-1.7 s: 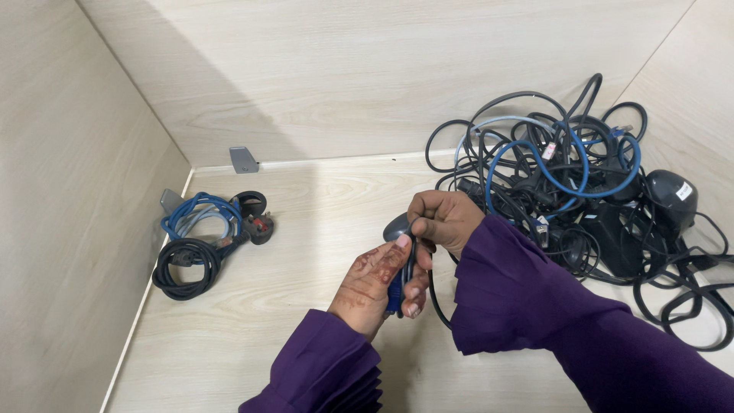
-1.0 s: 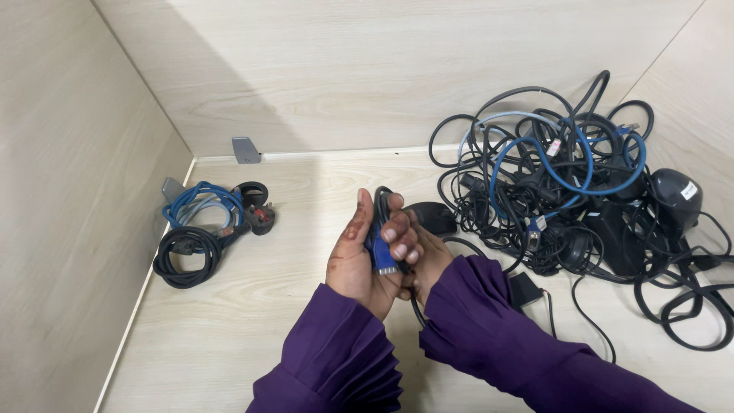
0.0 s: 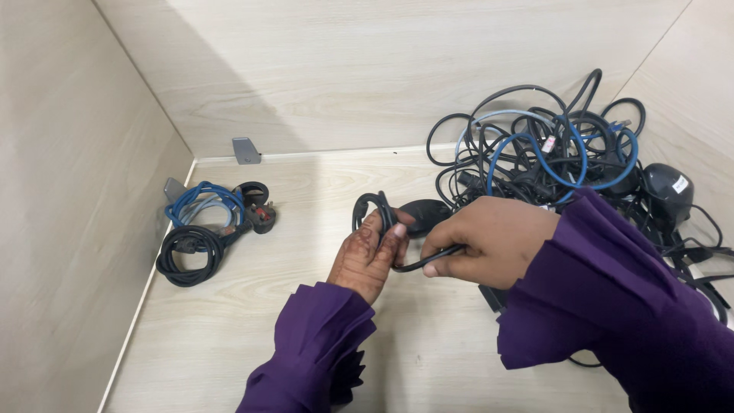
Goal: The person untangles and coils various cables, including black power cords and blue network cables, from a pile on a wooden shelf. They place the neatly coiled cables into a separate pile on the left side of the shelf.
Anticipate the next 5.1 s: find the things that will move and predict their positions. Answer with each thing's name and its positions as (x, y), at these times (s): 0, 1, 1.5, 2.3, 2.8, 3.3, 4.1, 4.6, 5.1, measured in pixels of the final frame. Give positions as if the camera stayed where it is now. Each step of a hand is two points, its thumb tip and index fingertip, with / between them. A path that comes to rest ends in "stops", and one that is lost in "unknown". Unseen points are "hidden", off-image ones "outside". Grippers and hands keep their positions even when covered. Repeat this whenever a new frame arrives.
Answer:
black VGA cable with blue connectors: (380, 223) (409, 227) (386, 215) (340, 200) (374, 229) (398, 252) (393, 236) (395, 212) (394, 229)
left hand: (403, 226)/(412, 227) (430, 230)/(434, 240) (329, 176)/(349, 185) (361, 188)/(332, 152) (367, 206)/(384, 194) (392, 246)/(442, 252) (347, 203)/(373, 223) (374, 209)/(386, 203) (407, 169)/(393, 182)
right hand: (426, 277)/(431, 265) (422, 221)/(430, 212) (399, 211)/(393, 213) (404, 294)/(394, 275) (399, 265)/(412, 245) (405, 243)/(421, 221) (419, 175)/(383, 218) (410, 164)/(396, 185) (387, 211)/(377, 189)

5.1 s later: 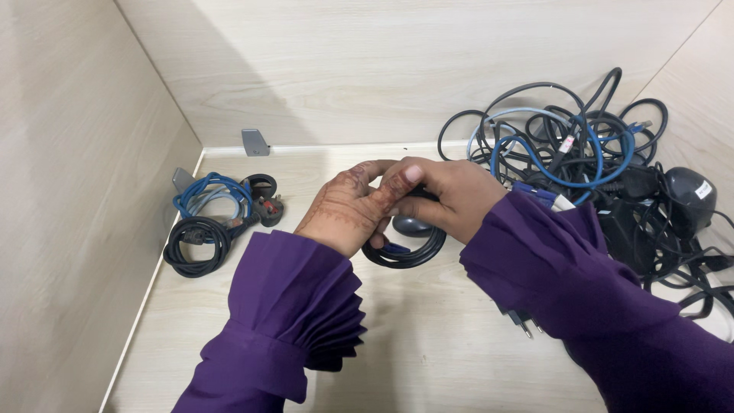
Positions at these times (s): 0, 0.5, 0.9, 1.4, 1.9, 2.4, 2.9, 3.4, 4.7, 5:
black VGA cable with blue connectors: (405, 227) (378, 183) (373, 163) (373, 162) (386, 157) (406, 196) (404, 195) (412, 181) (409, 189) (399, 185)
left hand: (420, 166)/(406, 180) (338, 122)/(369, 139) (307, 104)/(341, 140) (287, 124)/(345, 138) (347, 143)/(321, 133) (397, 149)/(376, 148) (424, 192)/(399, 176) (423, 210)/(409, 153) (391, 131)/(377, 119) (383, 148)/(357, 124)
right hand: (399, 210)/(389, 187) (432, 188)/(423, 161) (428, 176)/(423, 157) (399, 199)/(405, 152) (405, 207)/(365, 212) (412, 191)/(409, 210) (411, 207)/(421, 159) (451, 180)/(423, 141) (467, 155)/(435, 141) (434, 186)/(401, 176)

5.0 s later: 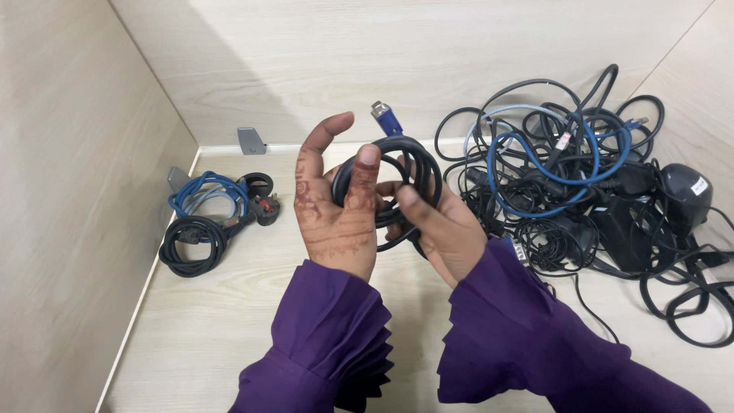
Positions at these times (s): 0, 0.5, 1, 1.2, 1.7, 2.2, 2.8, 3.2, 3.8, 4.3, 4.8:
black VGA cable with blue connectors: (392, 184) (394, 204) (401, 240) (404, 236) (396, 206) (379, 186) (388, 187) (398, 204) (405, 215) (415, 204) (402, 212)
left hand: (375, 147)/(348, 122) (437, 205)/(360, 111) (455, 219)/(396, 170) (456, 202)/(396, 168) (413, 144)/(388, 155) (347, 121)/(357, 143) (333, 103)/(374, 142) (409, 145)/(394, 166) (404, 164)/(391, 181) (383, 149)/(395, 191) (391, 171)/(389, 174)
right hand: (428, 184)/(395, 174) (415, 191)/(406, 163) (395, 213)/(389, 193) (399, 208)/(389, 178) (429, 196)/(488, 111) (465, 156)/(465, 121) (443, 164)/(408, 178) (409, 193)/(399, 189) (422, 193)/(403, 191) (394, 249)/(429, 141) (395, 231)/(443, 155)

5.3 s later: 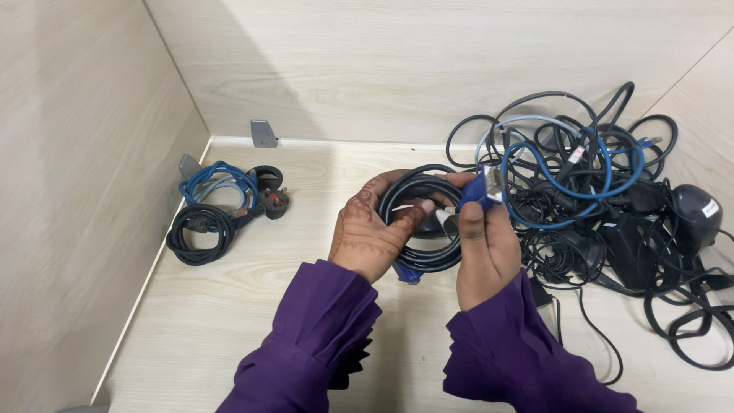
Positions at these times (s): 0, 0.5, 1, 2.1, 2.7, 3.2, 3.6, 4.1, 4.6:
black VGA cable with blue connectors: (424, 219) (425, 228) (427, 236) (423, 249) (402, 228) (419, 230) (420, 238) (414, 240) (426, 233)
left hand: (431, 209)/(416, 182) (432, 217)/(419, 180) (434, 246)/(427, 176) (419, 213)/(442, 196) (406, 226)/(406, 191) (422, 221)/(416, 170) (455, 235)/(431, 177) (443, 209)/(430, 187) (443, 196)/(435, 178)
right hand: (474, 198)/(452, 177) (523, 185)/(469, 187) (489, 162)/(444, 185) (482, 173)/(461, 179) (405, 261)/(425, 183) (427, 223)/(434, 187) (436, 231)/(425, 213) (432, 249)/(415, 218) (449, 263)/(430, 229)

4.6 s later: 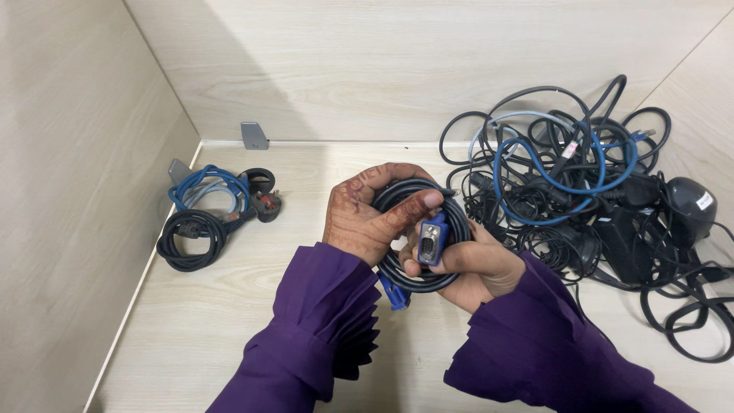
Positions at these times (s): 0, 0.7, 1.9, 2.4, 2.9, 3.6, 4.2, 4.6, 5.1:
black VGA cable with blue connectors: (419, 236) (408, 273) (415, 252) (407, 241) (404, 248) (405, 241) (423, 191) (416, 201) (423, 230)
left hand: (435, 199)/(426, 181) (437, 243)/(445, 226) (408, 214)/(413, 208) (398, 200)/(399, 199) (413, 207)/(396, 214) (408, 194)/(377, 190) (410, 188)/(415, 193) (385, 188)/(409, 204) (403, 188)/(394, 201)
right hand: (442, 267)/(423, 233) (439, 294)/(403, 242) (448, 202)/(414, 213) (401, 238)/(415, 196) (405, 244)/(422, 219) (413, 222)/(417, 215) (452, 170)/(453, 180) (452, 179)/(446, 195) (416, 220)/(424, 196)

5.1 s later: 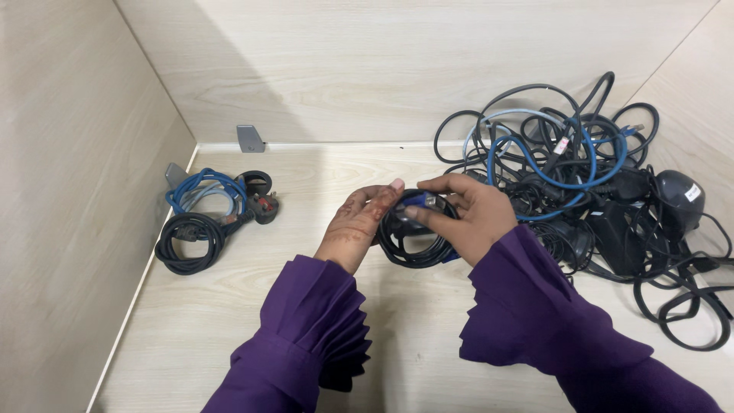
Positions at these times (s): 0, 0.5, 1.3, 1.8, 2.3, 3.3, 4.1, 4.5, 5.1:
black VGA cable with blue connectors: (417, 227) (415, 251) (407, 280) (357, 263) (284, 255) (169, 188) (174, 190) (170, 199) (170, 199)
left hand: (397, 185)/(389, 199) (422, 202)/(408, 213) (428, 265)/(398, 230) (363, 235)/(337, 226) (270, 239)/(249, 242) (156, 200)/(116, 179) (195, 228)/(158, 197) (241, 252)/(220, 211) (425, 300)/(430, 266)
right hand: (411, 217)/(418, 193) (412, 215)/(415, 214) (402, 216)/(394, 241) (369, 223)/(373, 227) (297, 238)/(304, 237) (180, 209)/(174, 150) (195, 212)/(210, 161) (260, 236)/(259, 191) (432, 279)/(417, 247)

